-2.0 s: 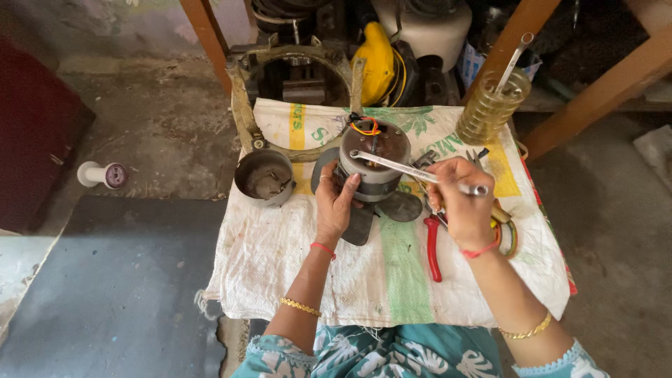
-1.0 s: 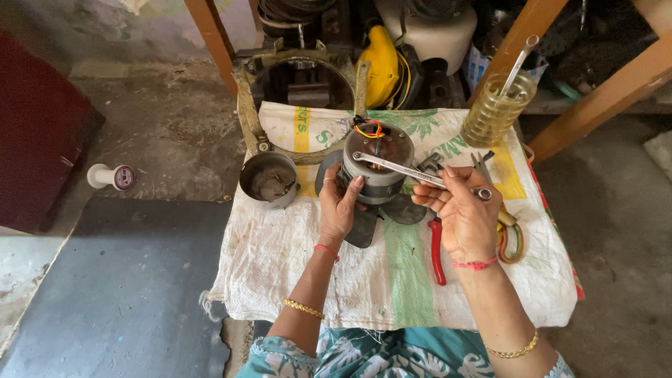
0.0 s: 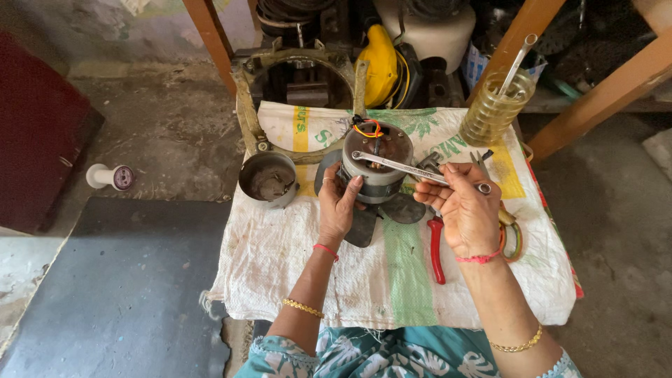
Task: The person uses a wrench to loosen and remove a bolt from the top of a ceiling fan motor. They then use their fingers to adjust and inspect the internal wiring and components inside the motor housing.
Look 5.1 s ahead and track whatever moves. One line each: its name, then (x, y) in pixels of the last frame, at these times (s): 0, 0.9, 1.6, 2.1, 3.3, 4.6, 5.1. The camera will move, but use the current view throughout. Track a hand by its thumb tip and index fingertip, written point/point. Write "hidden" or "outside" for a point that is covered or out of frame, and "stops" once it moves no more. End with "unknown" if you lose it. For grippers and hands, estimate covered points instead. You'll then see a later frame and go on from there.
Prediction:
silver ring wrench: (422, 173) (422, 167) (417, 138) (401, 108) (422, 159) stops
right hand: (452, 168)/(447, 169) (452, 160)/(450, 163) (443, 118)/(454, 113) (419, 72)/(428, 67) (458, 147)/(466, 152) (469, 156)/(470, 154) (469, 145)/(470, 144)

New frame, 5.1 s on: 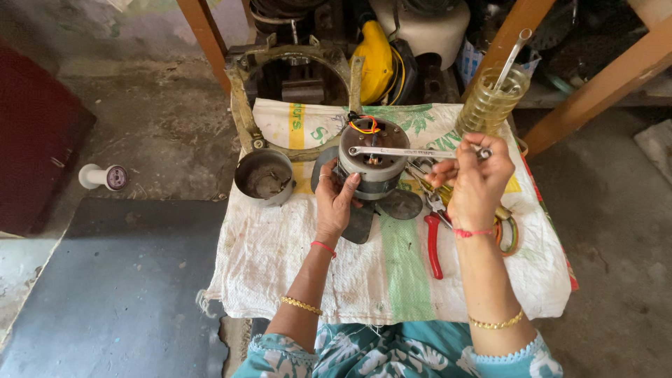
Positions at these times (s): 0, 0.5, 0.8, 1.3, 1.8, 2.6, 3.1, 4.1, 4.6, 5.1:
silver ring wrench: (419, 153) (405, 116) (379, 105) (321, 108) (293, 155) (383, 205) (420, 151) (401, 114) (445, 194) (425, 204)
left hand: (356, 174)/(343, 158) (357, 174)/(345, 159) (356, 175)/(342, 159) (358, 174)/(344, 160) (359, 188)/(350, 170) (355, 173)/(345, 157) (357, 172)/(344, 156) (358, 173)/(345, 159) (357, 172)/(345, 156) (356, 173)/(340, 154)
right hand: (465, 141)/(466, 139) (432, 83)/(447, 73) (386, 72)/(400, 53) (310, 105)/(307, 84) (288, 162)/(275, 153) (382, 219)/(371, 209) (435, 151)/(447, 136) (436, 83)/(428, 85) (450, 151)/(437, 158) (420, 165)/(429, 156)

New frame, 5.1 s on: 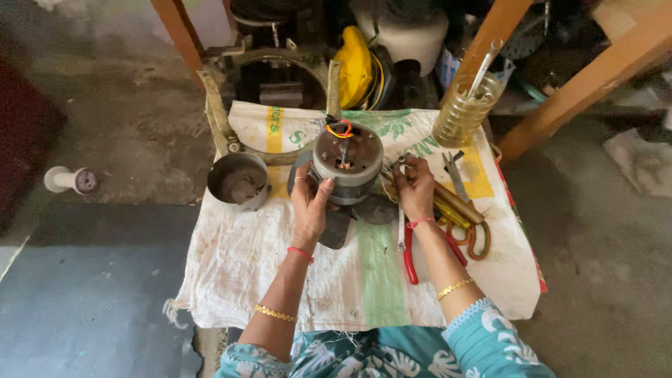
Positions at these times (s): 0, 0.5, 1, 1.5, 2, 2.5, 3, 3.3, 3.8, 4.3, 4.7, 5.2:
left hand: (331, 177)/(316, 159) (329, 169)/(316, 155) (329, 173)/(316, 155) (334, 169)/(332, 172) (296, 165)/(301, 156) (349, 175)/(341, 170) (345, 175)/(353, 166) (341, 174)/(351, 167) (330, 167)/(349, 172) (322, 161)/(341, 161) (321, 159)/(349, 167) (318, 159)/(336, 153)
right hand: (397, 171)/(405, 162) (402, 171)/(408, 164) (402, 169)/(407, 163) (401, 170)/(405, 167) (402, 169)/(406, 167) (402, 169)/(404, 170) (403, 170)/(404, 170) (402, 170)/(404, 169) (402, 171)/(405, 169) (402, 169)/(406, 170) (402, 170)/(405, 171) (404, 162)/(424, 148)

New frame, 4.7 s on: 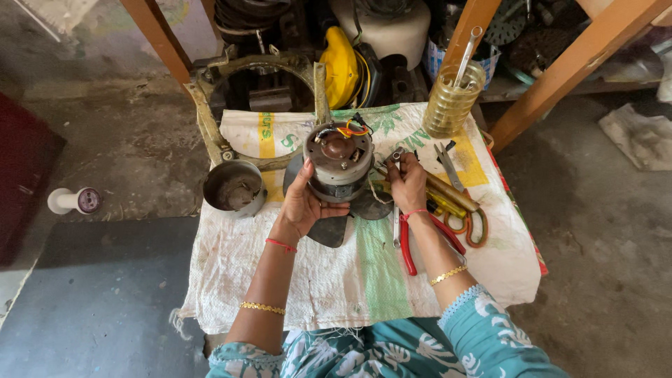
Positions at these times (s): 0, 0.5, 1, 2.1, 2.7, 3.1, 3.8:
silver ring wrench: (397, 203) (390, 215) stops
left hand: (307, 160)/(338, 166) (303, 161)/(322, 153) stops
right hand: (390, 163)/(394, 164) (391, 155)/(409, 139) (322, 177)/(348, 141) (319, 180)/(335, 162) (320, 180)/(338, 158) (319, 181)/(342, 164) (319, 179)/(342, 163)

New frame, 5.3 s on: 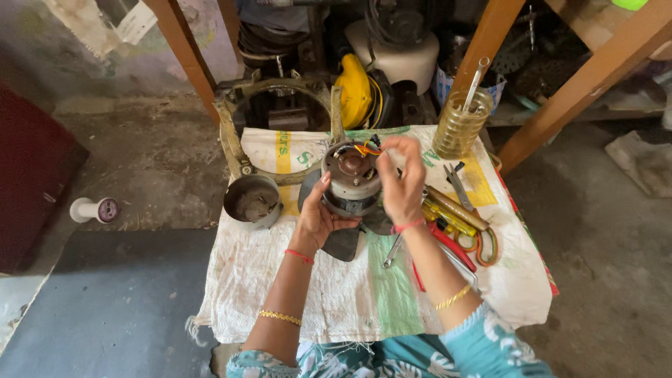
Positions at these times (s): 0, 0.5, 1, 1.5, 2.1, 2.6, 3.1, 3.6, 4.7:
left hand: (324, 176)/(348, 182) (329, 183)/(350, 185) (330, 179)/(356, 186) (331, 179)/(357, 189) (316, 166)/(354, 177) (315, 158)/(355, 174) (316, 163)/(353, 175) stops
right hand: (382, 153)/(385, 145) (373, 110)/(349, 122) (370, 108)/(346, 141) (370, 108)/(354, 138) (368, 113)/(355, 140) (367, 113)/(354, 138) (369, 110)/(354, 140) (369, 110)/(352, 141) (354, 121)/(354, 138)

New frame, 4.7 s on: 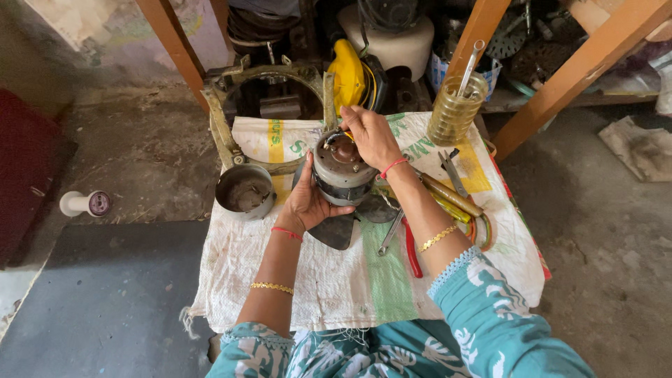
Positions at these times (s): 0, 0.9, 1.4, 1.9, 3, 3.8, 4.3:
right hand: (344, 107)/(345, 125) (375, 139)/(356, 146) (339, 186)/(350, 165) (337, 186)/(356, 169) (337, 186)/(361, 167) (337, 185)/(353, 169) (339, 181)/(362, 155)

